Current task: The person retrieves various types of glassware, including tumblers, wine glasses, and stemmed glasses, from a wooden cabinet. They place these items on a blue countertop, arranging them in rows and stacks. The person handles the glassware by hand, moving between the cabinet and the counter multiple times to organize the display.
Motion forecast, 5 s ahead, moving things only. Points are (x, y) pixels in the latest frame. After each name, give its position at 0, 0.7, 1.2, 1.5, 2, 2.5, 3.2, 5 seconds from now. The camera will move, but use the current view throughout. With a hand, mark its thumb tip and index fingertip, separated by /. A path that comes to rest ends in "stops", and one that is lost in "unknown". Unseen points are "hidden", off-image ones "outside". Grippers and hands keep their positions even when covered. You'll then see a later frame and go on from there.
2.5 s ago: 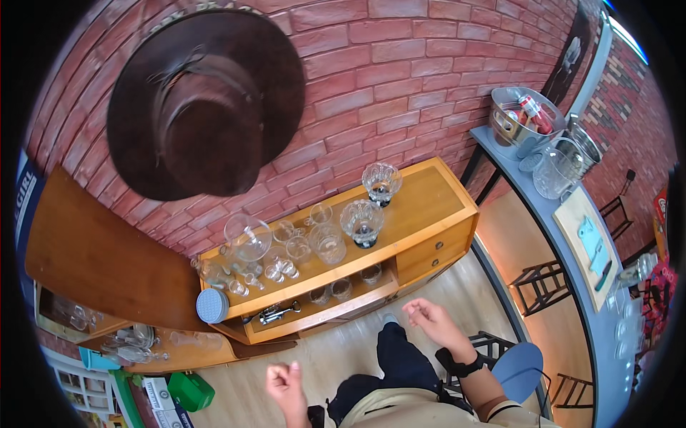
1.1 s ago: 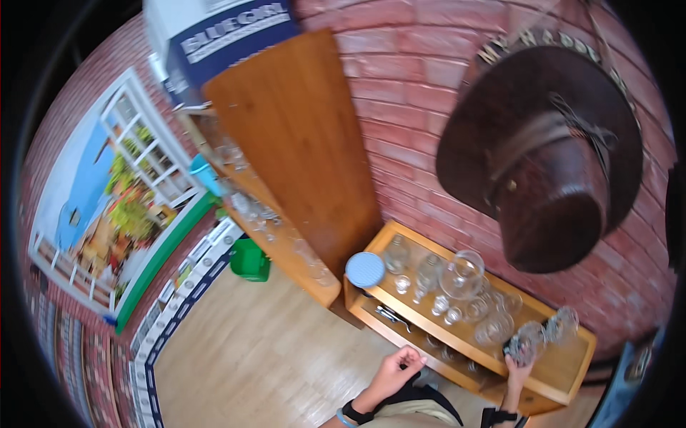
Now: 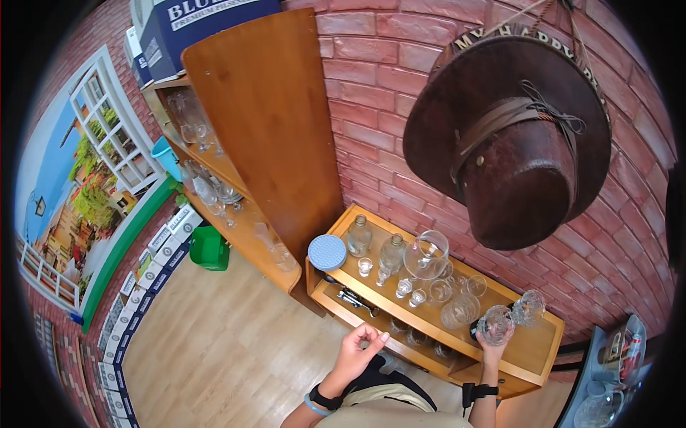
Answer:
glass dessert cup with dark foot: (494, 326) (469, 361) (441, 351) hidden hidden hidden (457, 342) hidden
glass dessert cup with dark foot: (526, 308) (526, 308) (526, 308) (512, 300) (509, 292) (503, 303) (514, 324) hidden
left hand: (384, 338)/(375, 344) (445, 376)/(451, 344) (435, 359)/(439, 337) (472, 348)/(477, 324) (491, 353)/(499, 326) (489, 347)/(497, 319) (487, 345)/(497, 315) unknown
right hand: (476, 336)/(509, 320) (444, 380)/(472, 342) (452, 378)/(465, 339) (489, 316)/(503, 313) (494, 304)/(510, 296) (490, 317)/(503, 304) (498, 327)/(512, 321) unknown

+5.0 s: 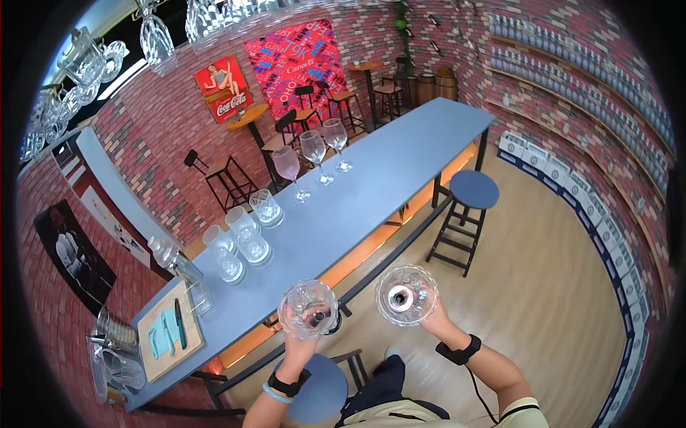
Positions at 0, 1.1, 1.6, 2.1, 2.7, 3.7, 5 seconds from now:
glass dessert cup with dark foot: (311, 310) (318, 184) (319, 185) (317, 189) (316, 191) (317, 195) (338, 201)
glass dessert cup with dark foot: (405, 296) (353, 174) (348, 177) (347, 177) (349, 178) (349, 174) (369, 181)
left hand: (329, 320)/(309, 295) (323, 223)/(302, 217) (325, 223)/(306, 211) (327, 226)/(307, 212) (326, 225)/(313, 213) (330, 223)/(316, 211) (481, 424)/(475, 426)
right hand: (402, 303)/(402, 288) (353, 203)/(354, 197) (351, 205)/(352, 198) (352, 208)/(352, 199) (355, 207)/(355, 200) (357, 205)/(355, 193) (424, 355)/(417, 341)

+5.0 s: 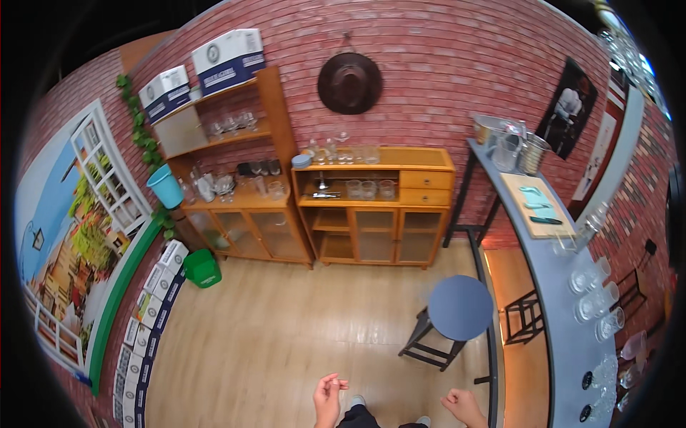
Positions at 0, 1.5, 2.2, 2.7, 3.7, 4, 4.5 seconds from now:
large frosted plastic jigger: (260, 186) (260, 186) (260, 186) (261, 188) (253, 185) (262, 188) (247, 252)
left hand: (333, 380)/(334, 376) (190, 276)/(191, 278) (229, 203)/(226, 202) (255, 202)/(250, 198) (253, 198)/(253, 193) (248, 190)/(249, 182) (258, 197)/(265, 189)
right hand: (438, 399)/(453, 401) (259, 247)/(265, 245) (259, 216)/(265, 213) (257, 202)/(270, 199) (254, 198)/(263, 192) (266, 201)/(274, 202) (258, 269)/(261, 281)

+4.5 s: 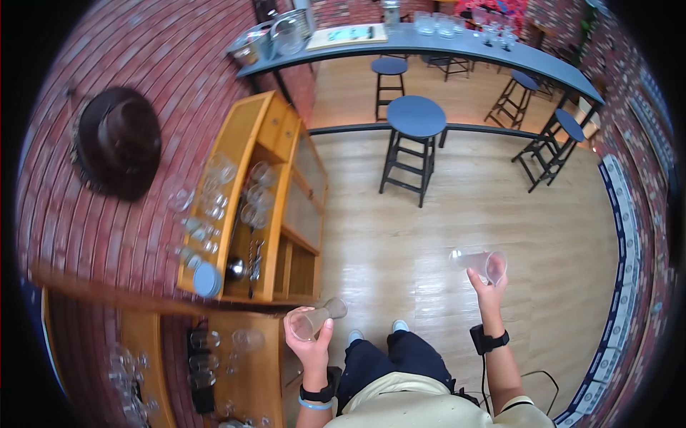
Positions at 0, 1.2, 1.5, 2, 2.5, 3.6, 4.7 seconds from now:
large frosted plastic jigger: (482, 263) (454, 87) (446, 60) (418, 38) (394, 14) (409, 21) (411, 28)
small clear plastic jigger: (314, 320) (321, 96) (323, 68) (322, 38) (331, 23) (370, 20) (394, 30)
left hand: (330, 321)/(306, 313) (326, 102)/(312, 101) (328, 75)/(314, 74) (328, 46)/(315, 44) (335, 35)/(329, 30) (374, 32)/(372, 28) (397, 40)/(394, 35)
right hand: (467, 271)/(484, 257) (452, 106)/(463, 105) (446, 77)/(456, 76) (421, 55)/(432, 54) (400, 31)/(411, 30) (407, 35)/(416, 34) (408, 43)/(415, 40)

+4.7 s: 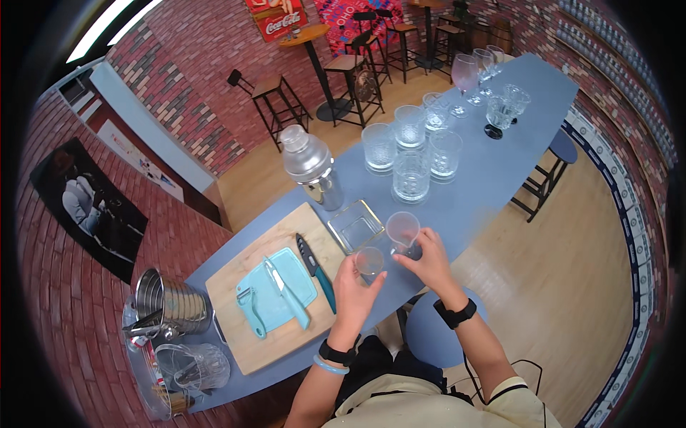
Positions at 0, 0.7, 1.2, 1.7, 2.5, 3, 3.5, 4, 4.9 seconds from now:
large frosted plastic jigger: (402, 233) (380, 264) (251, 214) (257, 204) (258, 205) (249, 208) stops
small clear plastic jigger: (369, 264) (198, 245) (224, 236) (223, 237) (231, 238) (216, 242) stops
bar stool with round blue seat: (439, 330) (439, 330) (439, 330) (439, 330) (439, 330) (439, 330) (439, 330) (447, 329) (446, 306)
left hand: (382, 272)/(365, 258) (219, 244)/(204, 244) (233, 237)/(222, 240) (235, 239)/(222, 242) (242, 249)/(231, 245) (234, 281)/(224, 274) (352, 386)/(350, 383) (418, 349)/(409, 339) (398, 325)/(397, 333)
right hand: (400, 257)/(408, 236) (387, 272)/(395, 244) (258, 230)/(263, 210) (263, 218)/(269, 201) (264, 219)/(271, 201) (283, 249)/(290, 222) (436, 324)/(437, 322) (475, 311)/(488, 312) (457, 278)/(463, 282)

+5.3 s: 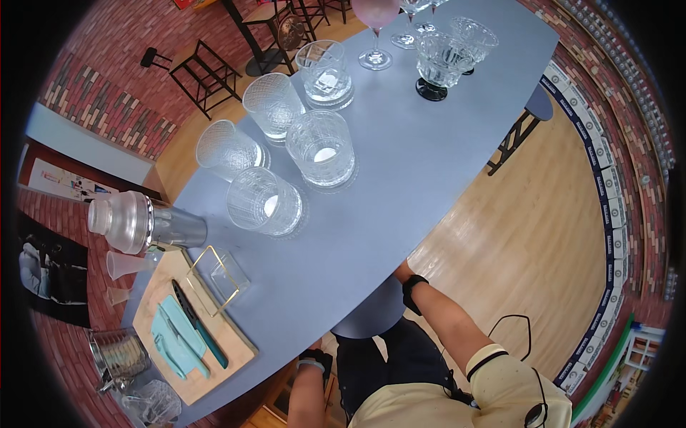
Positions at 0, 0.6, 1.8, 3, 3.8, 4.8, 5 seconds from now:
bar stool with round blue seat: (371, 310) (360, 322) stops
left hand: (315, 317)/(312, 317) (330, 349)/(330, 347) (463, 420)/(468, 412) (517, 378)/(515, 370) (513, 421)/(516, 415) outside/(511, 426) (505, 427)/(507, 423)
right hand: (377, 252)/(378, 249) (396, 249)/(394, 245) (367, 288)/(364, 275) outside outside outside outside

